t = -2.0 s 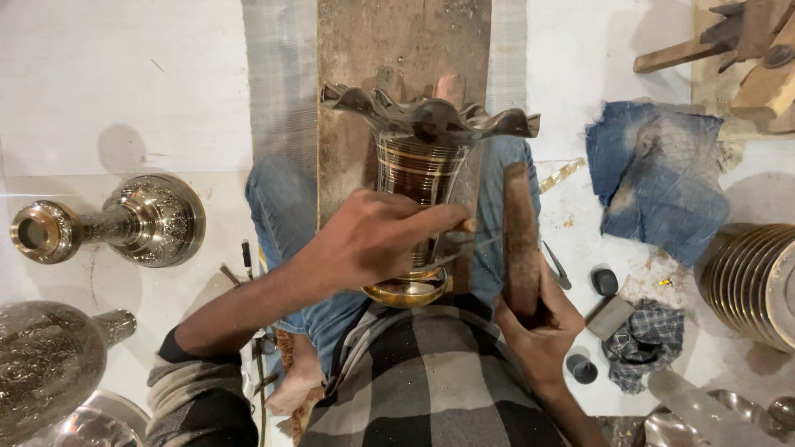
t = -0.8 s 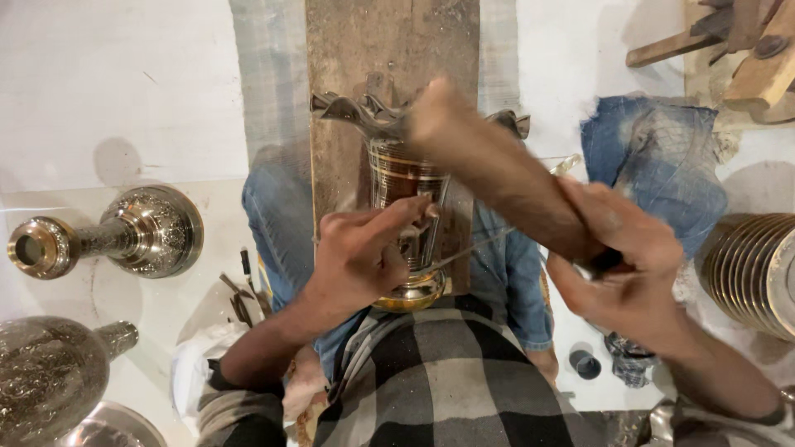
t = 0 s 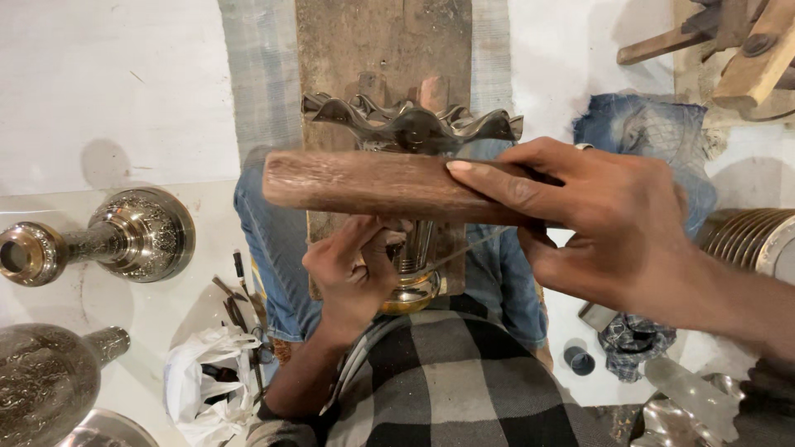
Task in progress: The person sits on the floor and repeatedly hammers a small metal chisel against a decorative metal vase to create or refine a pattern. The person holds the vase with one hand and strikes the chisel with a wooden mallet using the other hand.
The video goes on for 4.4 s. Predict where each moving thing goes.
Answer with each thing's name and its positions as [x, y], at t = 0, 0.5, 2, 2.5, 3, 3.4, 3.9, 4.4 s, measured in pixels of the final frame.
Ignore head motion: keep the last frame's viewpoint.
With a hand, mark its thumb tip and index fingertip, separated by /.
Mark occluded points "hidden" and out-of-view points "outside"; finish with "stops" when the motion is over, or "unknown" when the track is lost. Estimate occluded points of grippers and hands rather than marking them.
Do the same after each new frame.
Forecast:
wooden mallet stick: [441, 190] [474, 204] [509, 233] [501, 264] [532, 295] [577, 245] [480, 150] [480, 185]
small metal chisel: [383, 228] [365, 260] [409, 208] [459, 239] [454, 254] [448, 230] [394, 210] [361, 243]
left hand: [373, 228]/[388, 216] [374, 248]/[382, 231] [396, 236]/[425, 200] [407, 217]/[468, 225] [412, 219]/[464, 244] [388, 222]/[455, 217] [379, 242]/[392, 197] [373, 221]/[390, 208]
right hand: [535, 217]/[464, 177] [512, 208]/[417, 172] [519, 289]/[539, 225] [482, 307]/[515, 261] [484, 306]/[498, 288] [528, 285]/[550, 252] [562, 214]/[523, 157] [540, 211]/[443, 158]

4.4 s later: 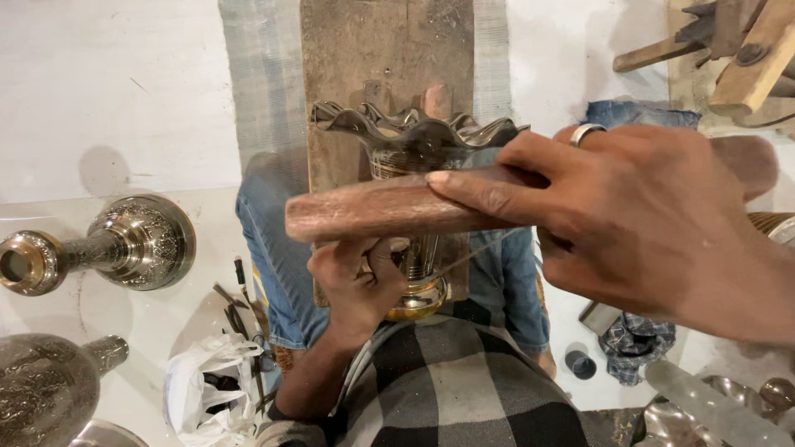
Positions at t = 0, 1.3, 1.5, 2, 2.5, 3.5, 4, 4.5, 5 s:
wooden mallet stick: [491, 196] [490, 205] [496, 207] [462, 197] [523, 168] [479, 166] [465, 181] [516, 190] [462, 120]
small metal chisel: [370, 252] [375, 259] [381, 258] [399, 234] [431, 216] [374, 220] [405, 227] [415, 214] [419, 212]
left hand: [381, 230]/[399, 217] [386, 248]/[397, 228] [389, 254]/[405, 224] [387, 227]/[407, 210] [381, 222]/[437, 193] [378, 216]/[382, 196] [400, 245]/[415, 207] [389, 243]/[416, 189] [392, 251]/[414, 195]
right hand: [549, 221]/[455, 171] [516, 212]/[433, 183] [542, 216]/[463, 187] [545, 227]/[495, 185] [565, 235]/[580, 170] [543, 195]/[442, 153] [543, 212]/[506, 163] [557, 257]/[558, 188] [518, 188]/[479, 135]

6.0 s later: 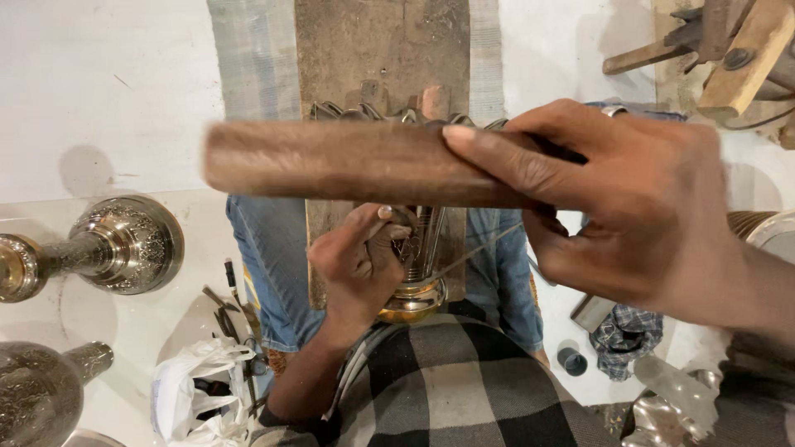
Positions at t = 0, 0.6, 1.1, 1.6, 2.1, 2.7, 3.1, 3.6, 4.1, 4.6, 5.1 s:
wooden mallet stick: [435, 164] [451, 211] [602, 109] [590, 96] [484, 224] [475, 226] [488, 222] [506, 222] [554, 307] [506, 284] [519, 297]
small metal chisel: [383, 221] [378, 265] [349, 240] [334, 230] [382, 254] [358, 286] [364, 277] [437, 248] [462, 276] [466, 273] [456, 267]
metal vase with ruffled rim: [417, 217] [417, 217] [409, 204] stops
left hand: [386, 218]/[394, 201] [386, 246]/[395, 226] [366, 250]/[347, 228] [354, 242]/[337, 216] [380, 250]/[386, 234] [373, 255]/[380, 248] [379, 260]/[393, 238] [400, 258]/[440, 225] [427, 255]/[461, 258] [438, 238]/[480, 256] [430, 240]/[480, 257]
right hand: [534, 189]/[455, 151] [536, 221]/[460, 195] [520, 172]/[525, 109] [512, 138]/[530, 130] [499, 279]/[512, 224] [502, 236]/[422, 215] [524, 226]/[450, 203] [544, 268]/[543, 218] [513, 320]/[538, 296] [497, 328]/[527, 288] [523, 321]/[542, 309]

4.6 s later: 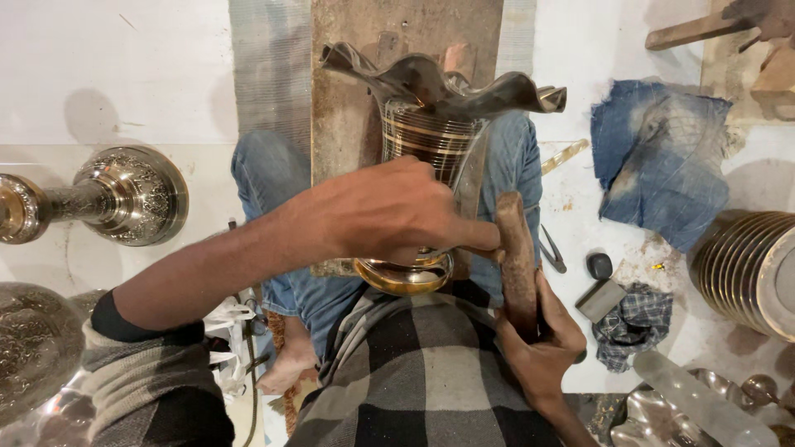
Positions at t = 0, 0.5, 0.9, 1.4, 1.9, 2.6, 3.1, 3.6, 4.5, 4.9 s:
wooden mallet stick: [518, 267] [532, 282] [538, 277] [582, 308] [521, 228] [539, 198] [574, 217] [548, 276] [507, 273] [518, 272]
small metal chisel: [478, 251] [468, 244] [465, 240] [460, 249] [417, 205] [399, 232] [466, 206] [472, 238] [479, 238] [474, 234]
left hand: [451, 211]/[495, 234] [442, 212]/[495, 235] [433, 217]/[486, 229] [410, 217]/[474, 232] [403, 207]/[419, 182] [399, 234]/[427, 190] [422, 223]/[465, 196] [434, 221]/[489, 220] [426, 210]/[497, 225] [437, 210]/[488, 220]
right hand: [504, 312]/[541, 274] [533, 307]/[555, 297] [535, 316]/[567, 279] [543, 318]/[574, 290] [511, 285]/[547, 234] [600, 224]/[575, 146] [591, 275]/[616, 216] [533, 310]/[561, 281] [494, 310]/[530, 278] [519, 303]/[546, 283]

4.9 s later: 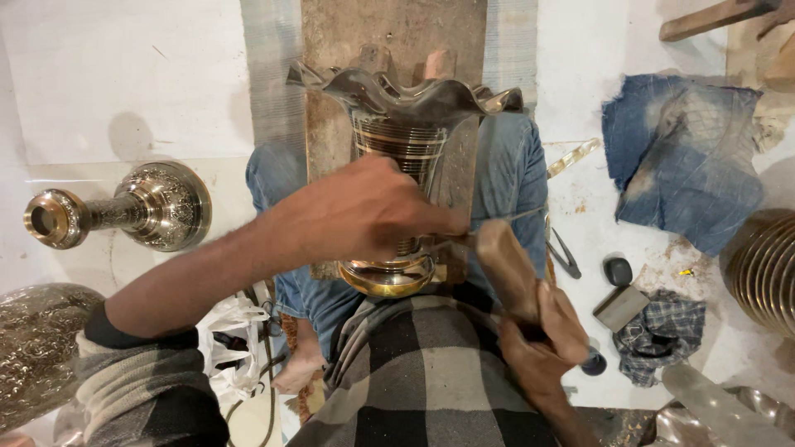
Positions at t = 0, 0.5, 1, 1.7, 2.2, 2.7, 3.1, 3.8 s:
wooden mallet stick: [512, 276] [531, 243] [515, 236] [496, 196] [588, 178] [559, 244] [582, 288] [553, 293]
small metal chisel: [452, 236] [443, 225] [395, 206] [368, 233] [427, 196] [456, 207] [460, 231] [461, 236]
left hand: [415, 214]/[466, 222] [395, 218]/[447, 201] [370, 218]/[406, 182] [374, 217]/[388, 197] [391, 236]/[424, 178] [406, 218]/[448, 195] [420, 215]/[464, 213] [423, 215]/[478, 237]
right hand: [514, 307]/[540, 286] [539, 294]/[556, 248] [541, 286]/[554, 228] [561, 227]/[517, 153] [594, 251]/[615, 171] [547, 296]/[571, 238] [515, 315]/[546, 279] [507, 306]/[537, 285]

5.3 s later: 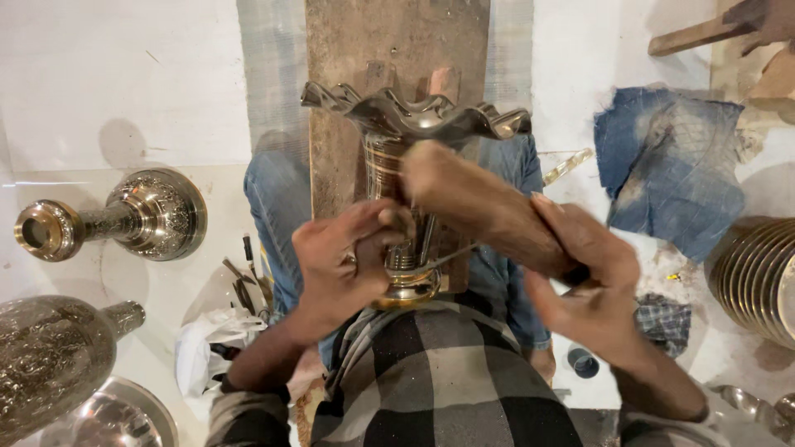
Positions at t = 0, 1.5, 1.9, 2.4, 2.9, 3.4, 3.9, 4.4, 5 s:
wooden mallet stick: [494, 214] [488, 190] [469, 189] [527, 227] [505, 248] [569, 274] [506, 176] [459, 172] [438, 151]
small metal chisel: [386, 222] [370, 235] [393, 226] [445, 205] [465, 225] [467, 238] [425, 199] [388, 216] [384, 191]
left hand: [392, 253]/[408, 214] [380, 234]/[380, 195] [387, 234]/[407, 193] [394, 233]/[435, 200] [416, 207]/[469, 210] [424, 210]/[476, 221] [391, 229]/[427, 187] [385, 236]/[402, 190] [375, 198]/[384, 171]
right hand: [517, 261]/[538, 186] [544, 214]/[454, 163] [558, 211]/[520, 180] [564, 290]/[577, 230] [500, 310]/[528, 266] [527, 295]/[551, 283] [568, 242]/[579, 175] [564, 205]/[512, 152] [540, 206]/[500, 133]

